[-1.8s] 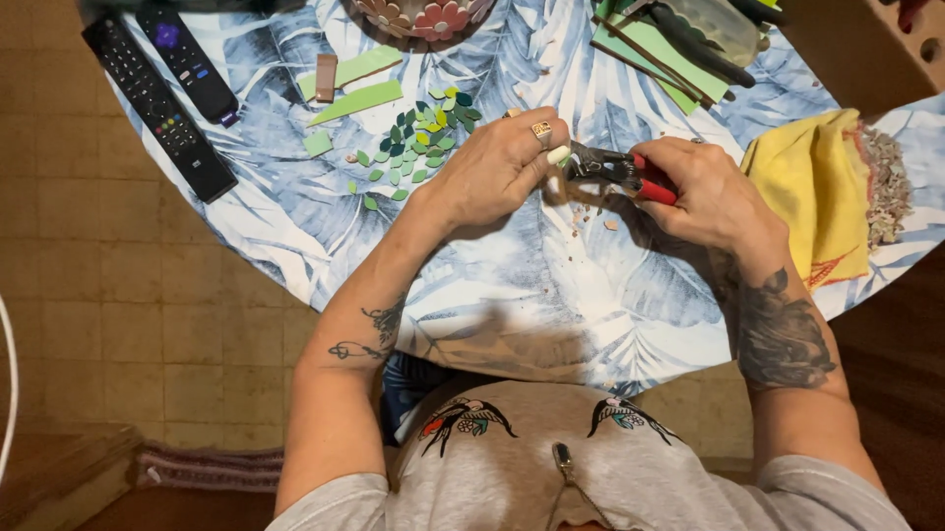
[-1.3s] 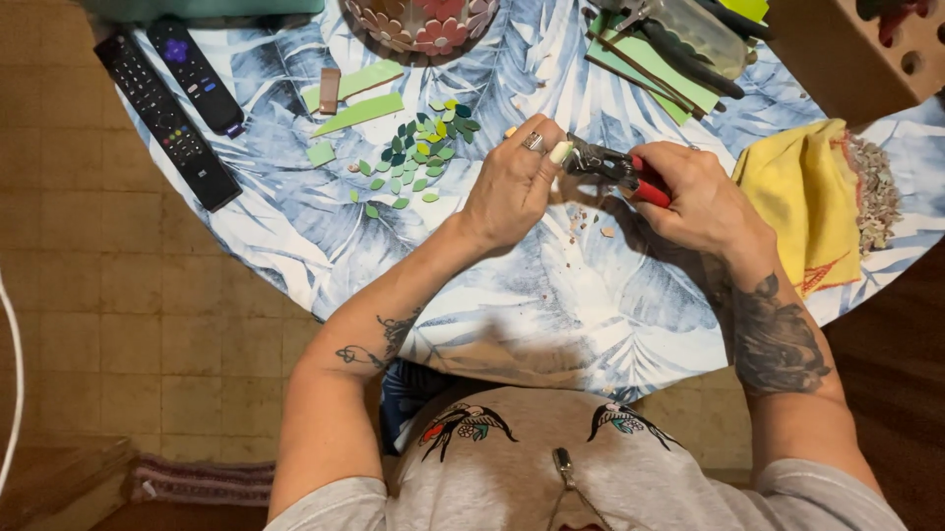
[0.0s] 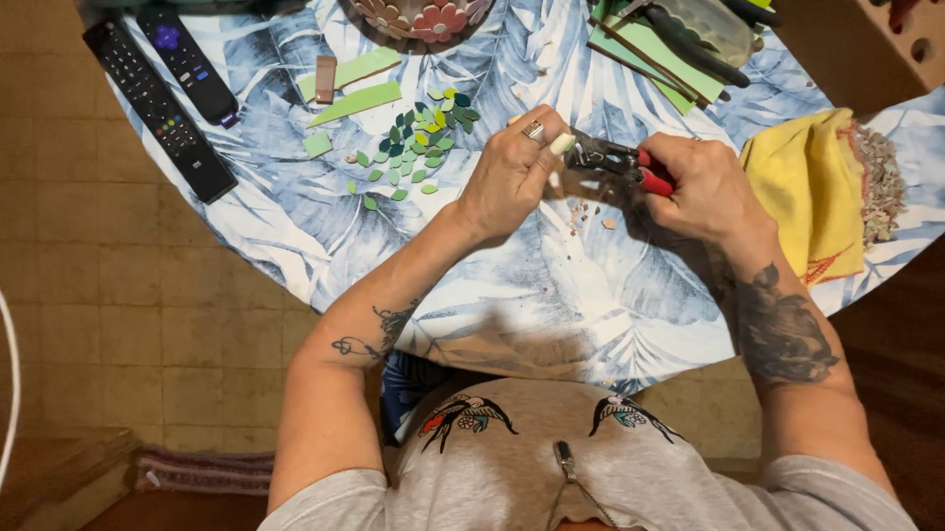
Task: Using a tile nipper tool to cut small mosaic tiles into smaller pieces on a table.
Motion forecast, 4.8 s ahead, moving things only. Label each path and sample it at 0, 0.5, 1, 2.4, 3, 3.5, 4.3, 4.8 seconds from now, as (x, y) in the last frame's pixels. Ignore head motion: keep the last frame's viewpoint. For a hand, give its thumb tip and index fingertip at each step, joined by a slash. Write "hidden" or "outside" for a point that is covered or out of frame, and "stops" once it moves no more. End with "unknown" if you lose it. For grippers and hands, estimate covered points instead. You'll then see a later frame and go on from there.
right hand: (647, 192)/(640, 161) (646, 200)/(632, 151) (639, 203)/(629, 156) (645, 191)/(641, 156) (638, 196)/(630, 142) (639, 191)/(635, 158) (638, 195)/(628, 143) (640, 198)/(627, 150)

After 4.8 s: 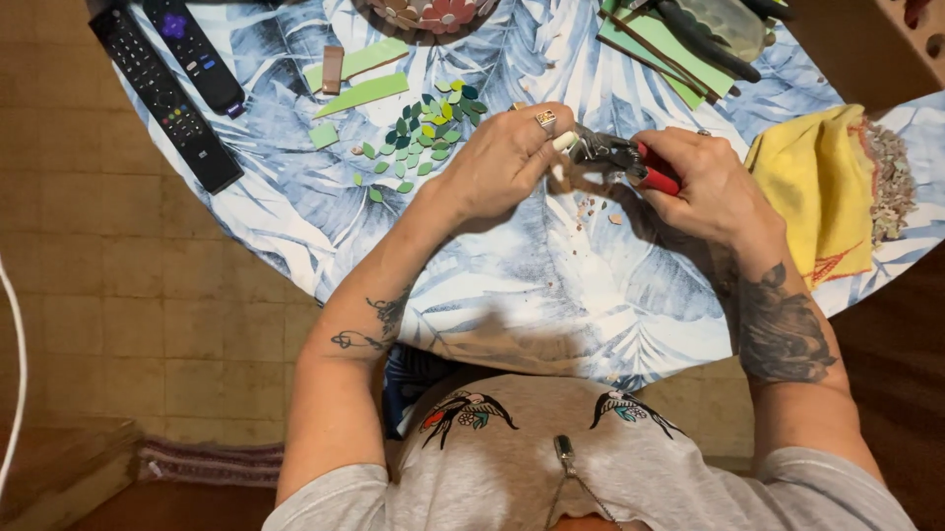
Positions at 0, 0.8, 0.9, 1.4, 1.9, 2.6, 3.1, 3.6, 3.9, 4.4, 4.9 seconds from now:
red-handled tile nippers: (623, 155) (620, 150) (620, 155) (612, 186) (615, 181) (622, 161) (620, 161) (619, 159) (623, 163) (619, 166) (626, 156)
small green tile piece: (574, 143) (578, 124) (577, 132) (575, 170) (575, 170) (588, 141) (587, 143) (583, 144) (586, 148) (580, 153) (589, 141)
left hand: (558, 139)/(562, 156) (565, 122)/(552, 152) (569, 125)/(552, 149) (573, 159)/(542, 170) (570, 159)/(542, 171) (583, 133)/(571, 151) (583, 133)/(569, 154) (576, 131)/(576, 154) (583, 137)/(567, 160) (574, 145)/(560, 161) (587, 134)/(574, 148)
right hand: (646, 192)/(633, 144) (634, 184)/(627, 146) (635, 189)/(626, 143) (642, 215)/(622, 169) (642, 212)/(624, 162) (651, 194)/(644, 166) (646, 192)/(643, 166) (644, 190)/(640, 165) (645, 193)/(639, 155) (645, 200)/(636, 157) (652, 188)/(645, 157)

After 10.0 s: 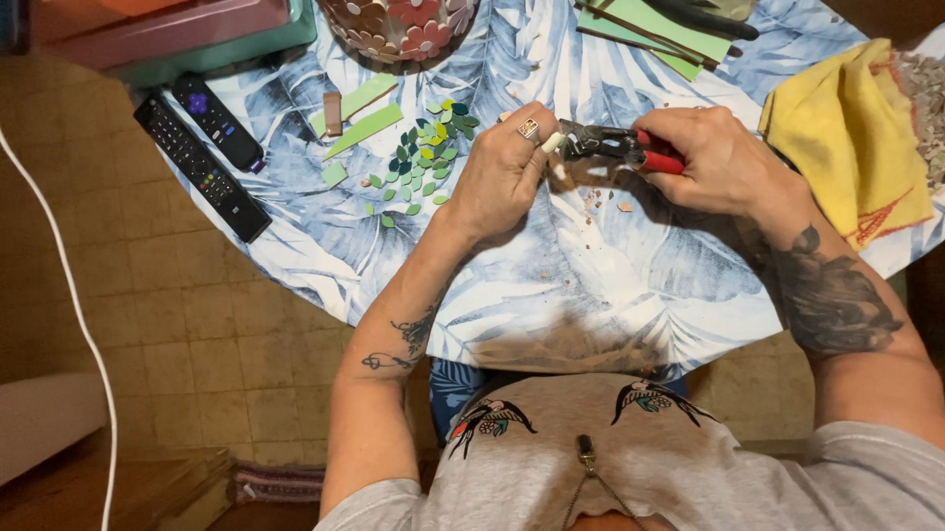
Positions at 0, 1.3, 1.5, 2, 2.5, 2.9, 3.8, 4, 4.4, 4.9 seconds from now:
red-handled tile nippers: (620, 146) (661, 78) (673, 67) (698, 91) (798, 226) (805, 217) (871, 201) (840, 191) (772, 187) (755, 185)
small green tile piece: (563, 142) hidden hidden hidden (352, 197) stops
left hand: (552, 134)/(547, 157) (443, 208)/(468, 212) (343, 226)/(370, 227) (352, 204)/(336, 202) (620, 258)/(581, 185) (702, 187)/(729, 125) (680, 209)/(661, 195) (675, 201)/(649, 231) (637, 209)/(638, 220) (604, 200)/(610, 194)
right hand: (656, 170)/(647, 149) (646, 121)/(650, 110) (659, 110)/(654, 98) (672, 121)/(667, 111) (746, 266)/(744, 215) (759, 249)/(747, 219) (794, 227)/(790, 198) (781, 227)/(772, 193) (720, 227)/(731, 190) (713, 227)/(718, 197)

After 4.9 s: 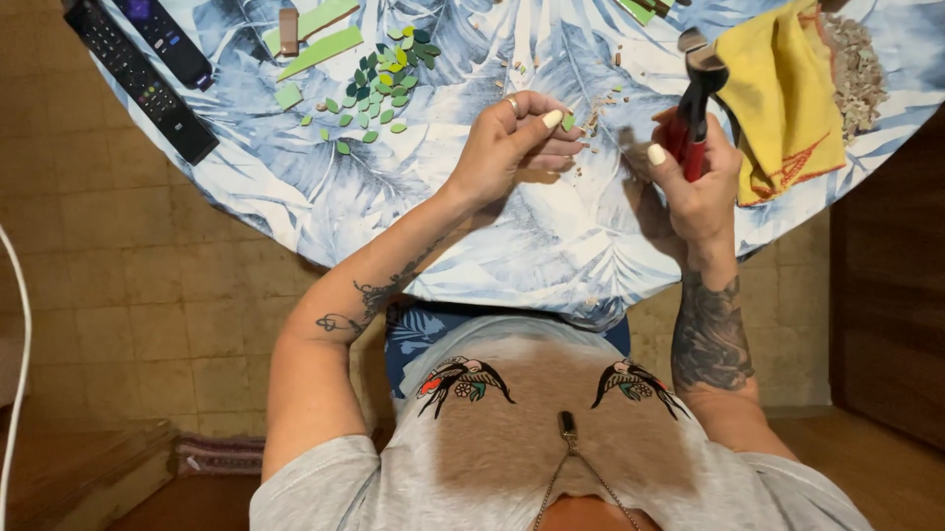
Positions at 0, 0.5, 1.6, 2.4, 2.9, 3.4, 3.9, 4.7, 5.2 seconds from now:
red-handled tile nippers: (694, 109) (699, 106) (600, 65) (600, 69) (599, 71) (602, 71) stops
small green tile piece with tan back: (569, 122) (573, 136) (546, 33) (547, 42) stops
left hand: (556, 119)/(562, 117) (559, 135)/(566, 129) (540, 24)/(540, 13) (541, 33)/(539, 20) (543, 40)/(545, 24) (539, 31)/(542, 24) (537, 39)/(536, 62) (535, 43)/(534, 72) (540, 37)/(537, 63)
right hand: (655, 149)/(662, 125) (659, 148)/(665, 119) (620, 106)/(608, 48) (617, 111)/(604, 44) (613, 112)/(600, 48) (617, 110)/(603, 64) (621, 115)/(607, 73) stops

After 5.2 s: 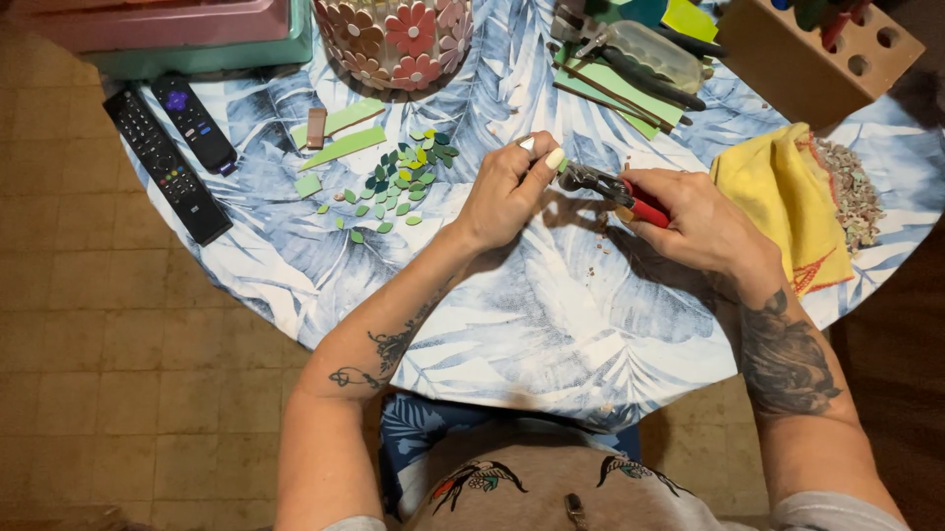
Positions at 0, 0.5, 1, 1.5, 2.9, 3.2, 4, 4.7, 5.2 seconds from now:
red-handled tile nippers: (614, 190) (615, 191) (612, 219) (617, 187) (608, 187) (608, 188) (609, 191) (602, 205) (596, 212)
small green tile piece with tan back: (561, 165) (562, 169) (559, 209) (561, 166) (560, 167) (560, 167) (560, 171) (549, 194) (541, 205)
left hand: (556, 156)/(553, 177) (555, 159)/(550, 181) (552, 201)/(545, 202) (554, 158)/(553, 187) (550, 158)/(550, 177) (546, 160)/(550, 180) (546, 162)/(550, 181) (546, 185)/(538, 188) (538, 196)/(534, 201)
right hand: (630, 226)/(617, 187) (634, 227)/(621, 191) (638, 239)/(633, 230) (634, 222)/(620, 179) (624, 224)/(614, 175) (624, 224)/(614, 178) (632, 226)/(617, 189) (624, 234)/(604, 188) (619, 238)/(600, 192)

